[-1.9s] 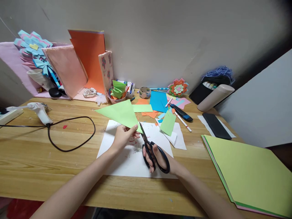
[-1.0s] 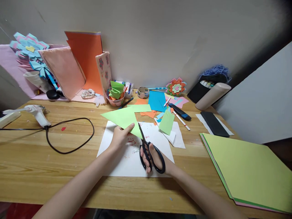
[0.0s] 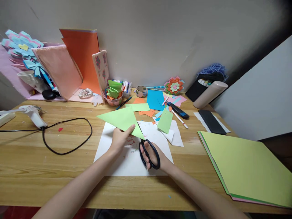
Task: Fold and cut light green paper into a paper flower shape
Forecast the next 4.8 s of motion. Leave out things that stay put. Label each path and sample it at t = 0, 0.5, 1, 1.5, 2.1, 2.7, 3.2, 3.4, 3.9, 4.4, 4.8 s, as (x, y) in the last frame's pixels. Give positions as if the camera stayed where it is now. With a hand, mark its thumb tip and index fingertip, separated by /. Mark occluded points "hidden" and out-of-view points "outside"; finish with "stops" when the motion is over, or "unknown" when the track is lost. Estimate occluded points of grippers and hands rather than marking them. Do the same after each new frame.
folded light green paper triangle: (124, 120) (125, 121) (125, 120) (126, 121) (143, 133) (137, 128) (140, 130) (139, 130) (133, 118) (125, 119) (126, 118)
black scissors: (146, 147) (146, 146) (146, 146) (148, 142) (163, 127) (159, 132) (168, 124) (168, 124) (162, 128) (154, 135) (153, 136)
left hand: (136, 125)/(133, 125) (137, 126)/(134, 126) (137, 126)/(135, 126) (138, 127)/(136, 127) (141, 134)/(141, 139) (141, 129)/(140, 126) (142, 132)/(141, 128) (143, 132)/(142, 129) (127, 117)/(132, 118) (142, 130)/(139, 130) (141, 132)/(137, 131)
right hand: (145, 141)/(140, 152) (148, 139)/(139, 151) (150, 138)/(139, 151) (147, 136)/(142, 146) (154, 132)/(158, 132) (148, 134)/(151, 134) (159, 124)/(162, 126) (160, 123)/(162, 124) (153, 130)/(156, 130) (145, 137)/(146, 137) (148, 134)/(146, 139)

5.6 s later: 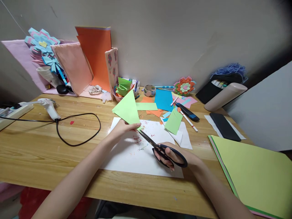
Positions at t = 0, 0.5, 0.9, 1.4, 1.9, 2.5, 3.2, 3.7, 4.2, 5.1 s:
folded light green paper triangle: (128, 109) (128, 111) (128, 111) (129, 112) (131, 111) (133, 113) (134, 114) (134, 114) (135, 115) (138, 115)
left hand: (141, 124)/(138, 121) (141, 125)/(138, 122) (141, 125)/(138, 123) (141, 126)/(137, 125) (142, 127)/(140, 122) (140, 122)/(140, 125) (142, 123)/(141, 129) (142, 123)/(142, 128) (143, 124)/(143, 131) (136, 117)/(141, 122)
right hand: (168, 149)/(161, 161) (166, 150)/(161, 160) (165, 151)/(160, 160) (157, 153)/(161, 158) (156, 153)/(159, 160) (162, 151)/(159, 160) (161, 150)/(159, 160) (160, 150)/(157, 159) stops

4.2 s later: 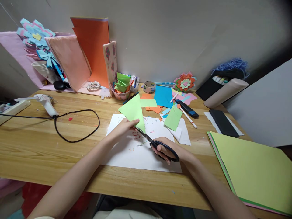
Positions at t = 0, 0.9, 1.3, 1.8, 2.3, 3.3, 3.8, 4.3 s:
black scissors: (156, 145) (157, 143) (162, 142) (160, 137) (157, 131) stops
left hand: (142, 120)/(142, 128) (135, 113)/(140, 119) (133, 119)/(133, 117) (135, 116)/(132, 122) (132, 113)/(126, 119) (133, 114)/(128, 120) stops
right hand: (156, 147)/(157, 153) (157, 146)/(160, 151) (164, 147)/(166, 151) (163, 136)/(165, 146) (159, 130)/(159, 142) (158, 134)/(162, 142) (162, 131)/(161, 144) (158, 136)/(162, 141)

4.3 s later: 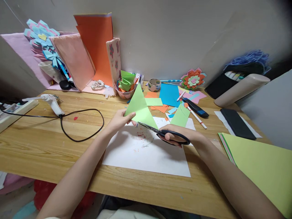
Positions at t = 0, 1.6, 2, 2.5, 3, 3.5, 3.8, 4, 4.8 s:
folded light green paper triangle: (140, 109) (148, 114) (144, 130) (141, 125) (135, 121) stops
black scissors: (163, 133) (175, 114) (166, 121) (164, 122) (155, 135) (154, 136) (154, 135) (152, 136) (152, 136)
right hand: (165, 138)/(169, 143) (160, 116)/(168, 116) (155, 125)/(158, 123) (167, 114)/(155, 126) (159, 126)/(149, 143) (154, 130)/(151, 142) (152, 131)/(151, 141) (156, 130)/(148, 142) (149, 133)/(150, 143)

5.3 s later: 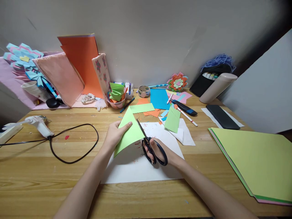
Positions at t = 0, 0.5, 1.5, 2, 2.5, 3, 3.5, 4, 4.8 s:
folded light green paper triangle: (129, 131) (128, 133) (128, 131) (129, 129) (133, 130) (123, 126) stops
black scissors: (150, 144) (155, 134) (162, 127) (155, 133) (158, 131) (152, 142) stops
left hand: (133, 123)/(131, 127) (132, 126)/(130, 129) (132, 123)/(130, 127) (133, 122)/(131, 123) (140, 134)/(136, 125) (132, 127)/(126, 120) stops
right hand: (151, 139)/(147, 152) (150, 149)/(158, 137) (162, 124)/(159, 132) (146, 136)/(147, 138) (149, 132)/(150, 136) (158, 132)/(147, 153) stops

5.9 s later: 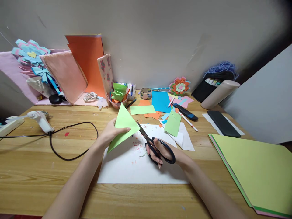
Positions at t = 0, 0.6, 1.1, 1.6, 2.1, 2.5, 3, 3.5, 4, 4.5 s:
folded light green paper triangle: (123, 127) (124, 126) (125, 126) (127, 127) (127, 127) (129, 129) (131, 131) (131, 131) (131, 131) (128, 128)
black scissors: (153, 145) (150, 144) (150, 146) (150, 146) (150, 145) (150, 144) (150, 144) (150, 145) (151, 144) (159, 131)
left hand: (132, 129)/(127, 121) (131, 126)/(127, 120) (131, 126)/(127, 119) (133, 128)/(129, 119) (130, 123)/(129, 120) (132, 123)/(132, 123) (134, 125)/(134, 124) (135, 125)/(134, 125) (135, 125)/(134, 126) (130, 120)/(129, 123)
right hand: (155, 139)/(147, 154) (157, 139)/(147, 154) (150, 144)/(147, 153) (153, 143)/(145, 153) (146, 144)/(146, 152) (147, 142)/(145, 151) (149, 140)/(145, 151) (152, 140)/(145, 152) (144, 140)/(146, 149) (159, 127)/(154, 134)

